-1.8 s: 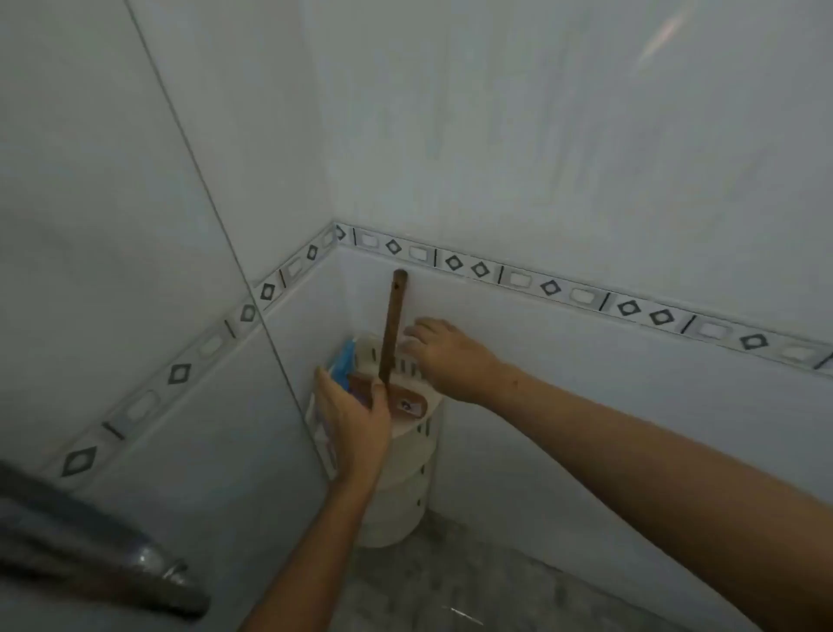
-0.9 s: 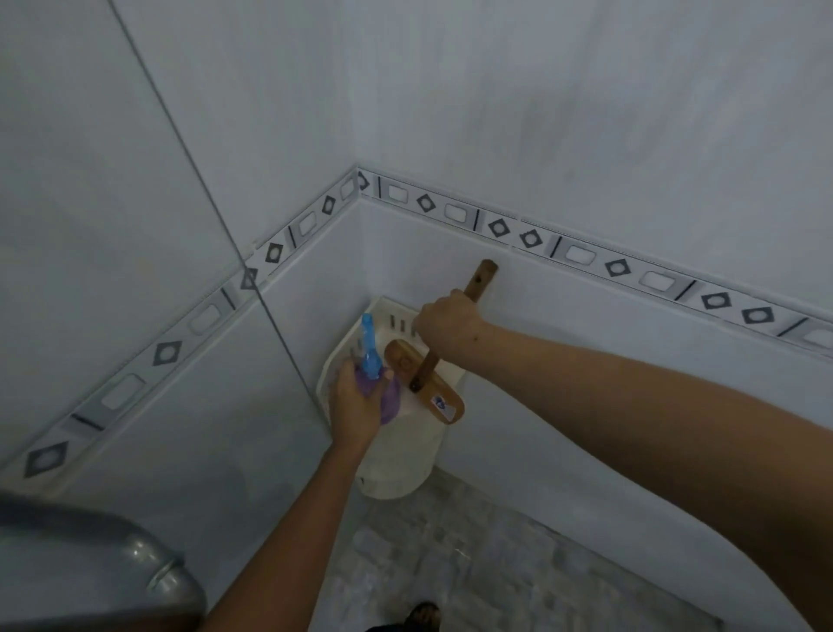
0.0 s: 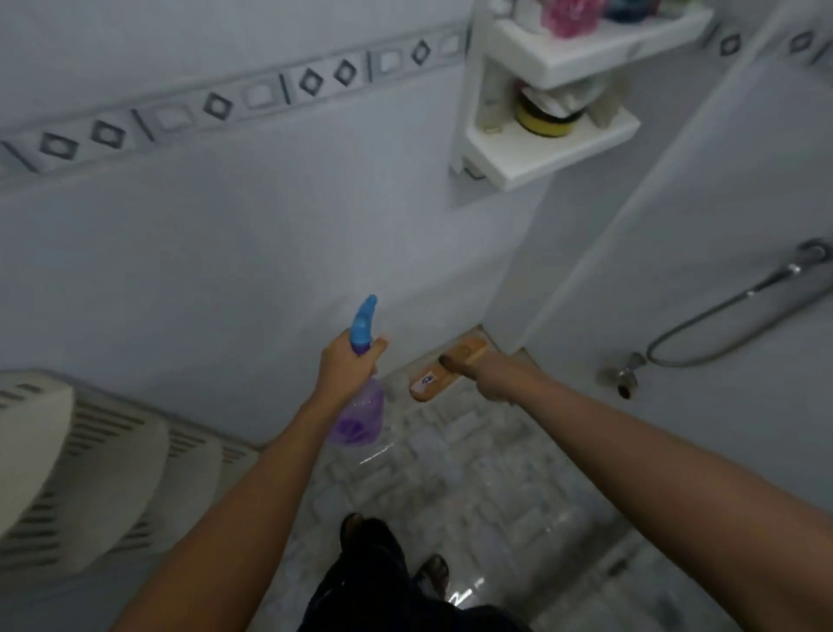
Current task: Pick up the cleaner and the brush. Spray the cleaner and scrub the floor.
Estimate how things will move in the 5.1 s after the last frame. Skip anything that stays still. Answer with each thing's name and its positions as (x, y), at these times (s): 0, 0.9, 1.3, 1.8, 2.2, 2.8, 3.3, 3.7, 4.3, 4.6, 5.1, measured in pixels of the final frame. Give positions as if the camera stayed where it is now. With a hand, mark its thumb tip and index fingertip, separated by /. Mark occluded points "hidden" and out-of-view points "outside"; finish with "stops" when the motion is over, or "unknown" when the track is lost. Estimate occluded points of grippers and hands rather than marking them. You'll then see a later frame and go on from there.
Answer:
purple spray bottle with blue nozzle: (361, 397) (401, 405) (395, 411) (395, 416) (395, 417) (390, 416) (382, 414) (383, 416) (367, 425) stops
wooden scrub brush with handle: (458, 367) (459, 407) (441, 403) (441, 404) (441, 403) (438, 401) (430, 393) (417, 377) (400, 388) (411, 402) (403, 390)
left hand: (384, 338)/(370, 353) (423, 383)/(415, 387) (410, 387)/(406, 392) (408, 390)/(402, 393) (405, 389)/(401, 399) (400, 388)/(396, 397) (381, 385)/(380, 391) (383, 386)/(382, 391) (369, 398)/(367, 407) stops
right hand: (487, 377)/(446, 351) (463, 424)/(466, 425) (447, 417)/(450, 417) (443, 417)/(447, 419) (441, 416)/(445, 416) (440, 413)/(443, 414) (435, 406)/(441, 404) (423, 392)/(427, 387) (407, 402)/(410, 396) (419, 416)/(421, 414) (411, 405)/(413, 399)

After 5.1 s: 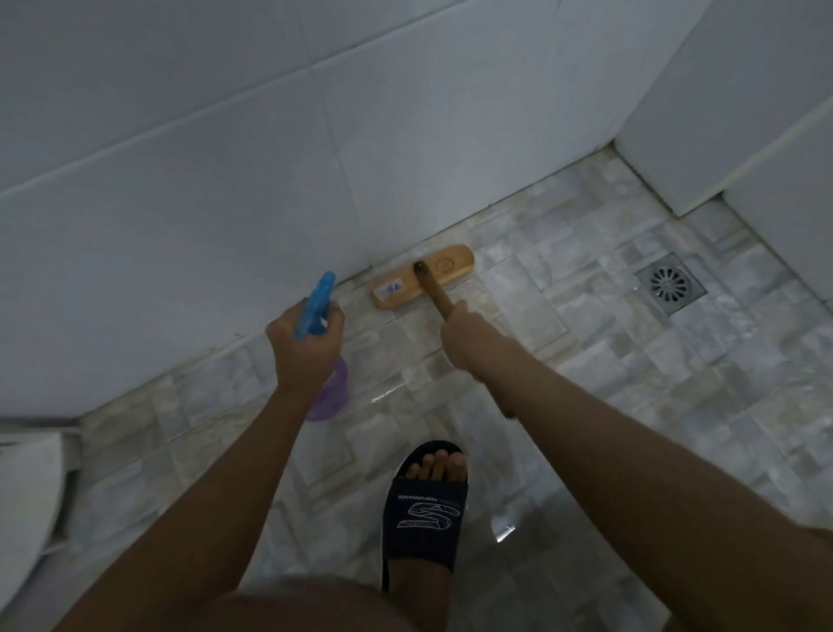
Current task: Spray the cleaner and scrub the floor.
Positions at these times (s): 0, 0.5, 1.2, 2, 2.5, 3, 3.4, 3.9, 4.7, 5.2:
purple spray bottle with blue nozzle: (331, 381) (328, 382) (328, 379) (356, 374) (452, 329) (435, 293) (467, 295) (460, 275) (459, 264) (456, 268)
wooden scrub brush with handle: (432, 287) (428, 277) (426, 262) (517, 287) (594, 310) (595, 308) (598, 305) (598, 185) (616, 192) (602, 167)
left hand: (326, 306)/(322, 328) (327, 309)/(321, 332) (329, 305)/(324, 326) (402, 305)/(385, 317) (521, 270)/(494, 282) (517, 261)/(500, 276) (503, 218)/(483, 246) (483, 202)/(470, 221) (478, 192)/(468, 205) (481, 196)/(473, 211)
right hand: (453, 324)/(457, 311) (445, 316)/(455, 299) (448, 300)/(453, 278) (531, 327)/(536, 320) (605, 357)/(618, 339) (600, 353)/(611, 337) (608, 342)/(608, 345) (610, 218)/(615, 217) (638, 228)/(647, 228) (626, 197)/(635, 196)

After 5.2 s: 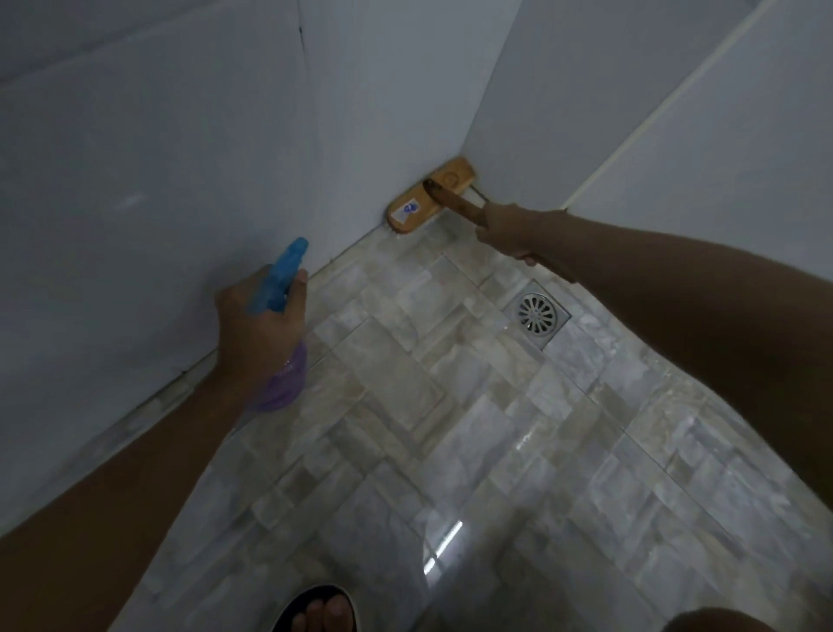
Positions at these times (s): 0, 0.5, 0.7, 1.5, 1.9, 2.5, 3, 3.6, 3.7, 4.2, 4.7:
purple spray bottle with blue nozzle: (286, 370) (282, 368) (283, 362) (281, 371) (235, 454) (170, 514) (164, 514) (159, 519) (154, 517) (153, 607) (110, 631)
wooden scrub brush with handle: (448, 198) (472, 221) (447, 196) (455, 292) (391, 261) (362, 277) (389, 344) (376, 400) (344, 377) (326, 424) (238, 371)
left hand: (299, 272)/(294, 290) (301, 267)/(299, 279) (297, 264)/(293, 276) (300, 273)/(291, 293) (285, 347)/(265, 372) (184, 395)/(174, 429) (185, 394)/(170, 427) (163, 407)/(148, 440) (157, 403)/(142, 434) (205, 473)/(176, 505) (133, 490)/(116, 523)
right hand: (478, 229)/(488, 225) (504, 251)/(514, 247) (480, 232)/(489, 230) (496, 330)/(496, 321) (431, 301)/(431, 290) (405, 316)/(405, 309) (434, 382)/(436, 377) (425, 437)/(428, 432) (390, 414)/(391, 406) (369, 473)/(378, 465) (254, 409)/(278, 401)

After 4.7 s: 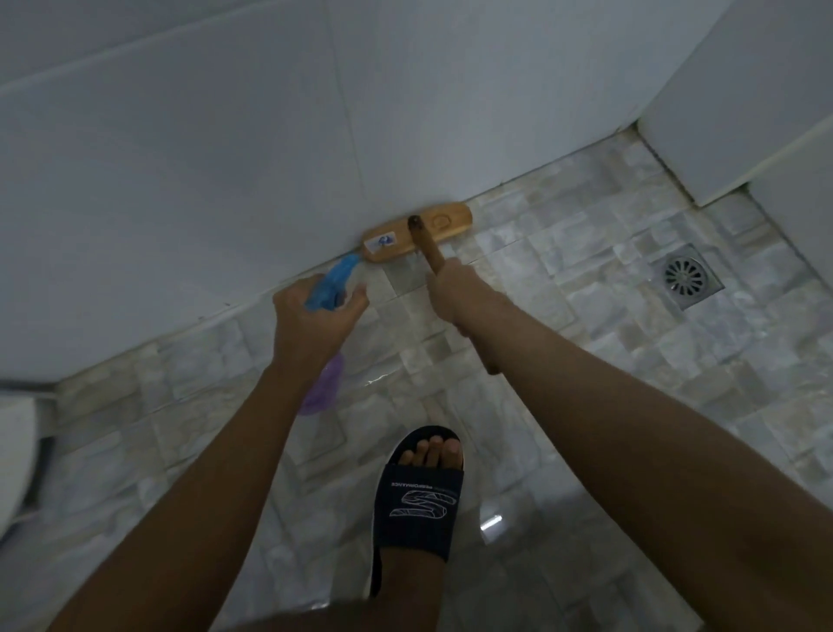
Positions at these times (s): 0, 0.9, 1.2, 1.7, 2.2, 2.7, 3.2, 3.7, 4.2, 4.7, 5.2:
purple spray bottle with blue nozzle: (324, 374) (324, 375) (323, 374) (320, 378) (325, 373) (330, 379) (331, 383) (339, 384) (406, 385) (475, 323) (540, 262)
wooden scrub brush with handle: (424, 241) (464, 297) (439, 253) (503, 200) (455, 248) (451, 285) (495, 345) (533, 423) (565, 433) (663, 411) (710, 310)
left hand: (357, 288)/(340, 307) (356, 286)/(342, 308) (352, 286)/(338, 308) (348, 290)/(337, 312) (361, 288)/(344, 313) (367, 295)/(350, 317) (377, 299)/(359, 320) (401, 313)/(370, 333) (486, 336)/(455, 342) (551, 290)/(528, 296) (620, 239)/(595, 239)
right hand: (430, 272)/(442, 278) (479, 332)/(483, 329) (462, 287)/(463, 288) (522, 228)/(530, 239) (478, 284)/(478, 287) (462, 306)/(470, 321) (504, 368)/(511, 396) (529, 449)/(520, 480) (553, 454)/(519, 489) (650, 425)/(625, 455) (700, 318)/(661, 335)

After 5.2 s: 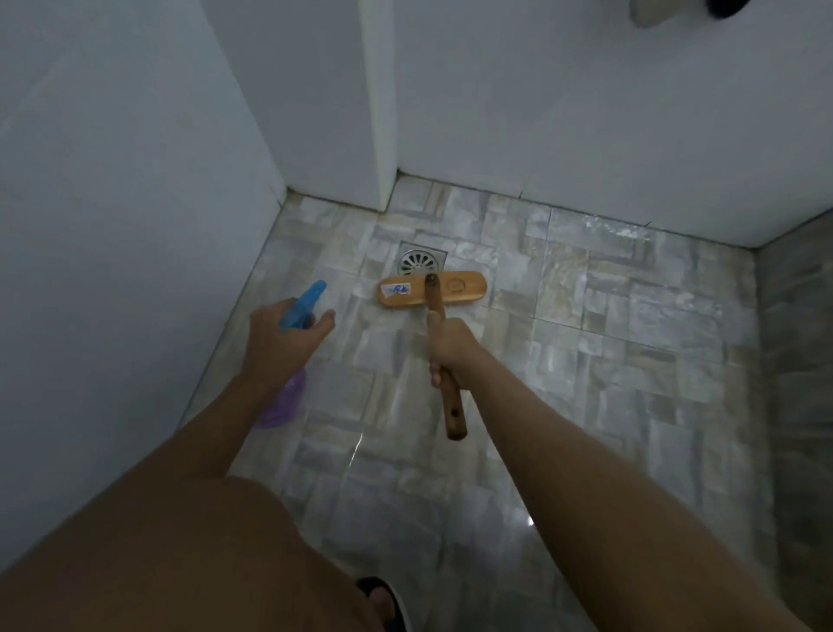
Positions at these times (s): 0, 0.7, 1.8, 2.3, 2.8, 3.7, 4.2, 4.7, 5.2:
purple spray bottle with blue nozzle: (285, 390) (302, 295) (302, 291) (304, 291) (383, 277) stops
wooden scrub brush with handle: (435, 300) (443, 297) (425, 210) (450, 212) (521, 296) (513, 206) (513, 204) (514, 200) (515, 196)
left hand: (328, 314)/(309, 332) (336, 220)/(323, 237) (334, 214)/(324, 236) (336, 205)/(326, 229) (437, 221)/(420, 234) (413, 203)/(407, 215) stops
right hand: (433, 313)/(426, 342) (441, 317)/(432, 348) (419, 229)/(408, 250) (445, 225)/(433, 251) (523, 310)/(519, 334) (513, 214)/(505, 237) (513, 211)/(505, 235) (514, 208)/(504, 228) (514, 212)/(508, 225)

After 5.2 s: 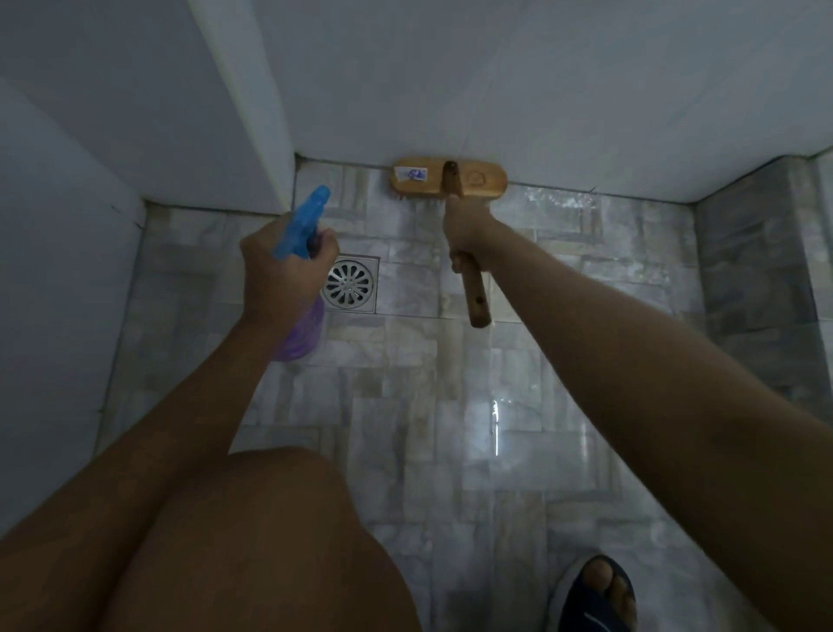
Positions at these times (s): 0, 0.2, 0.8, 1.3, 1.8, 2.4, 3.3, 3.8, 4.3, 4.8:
purple spray bottle with blue nozzle: (303, 323) (304, 325) (283, 343) (196, 407) (181, 384) (176, 386) (189, 385) (198, 397) (182, 472) (178, 465)
wooden scrub brush with handle: (452, 186) (455, 300) (431, 206) (391, 247) (332, 277) (361, 228) (445, 213) (407, 298) (365, 339) (350, 389)
left hand: (322, 226)/(317, 240) (330, 233)/(322, 249) (335, 258)/(319, 263) (241, 305)/(221, 319) (176, 277)/(172, 298) (168, 279)/(169, 296) (203, 279)/(195, 296) (224, 292)/(216, 301) (257, 380)/(230, 398) (233, 355)/(213, 378)
right hand: (453, 205)/(448, 224) (454, 323)/(447, 353) (439, 229)/(428, 245) (398, 260)/(396, 286) (337, 298)/(339, 319) (366, 268)/(364, 271) (454, 247)/(451, 252) (406, 314)/(411, 341) (367, 355)/(378, 374) (354, 411)/(365, 430)

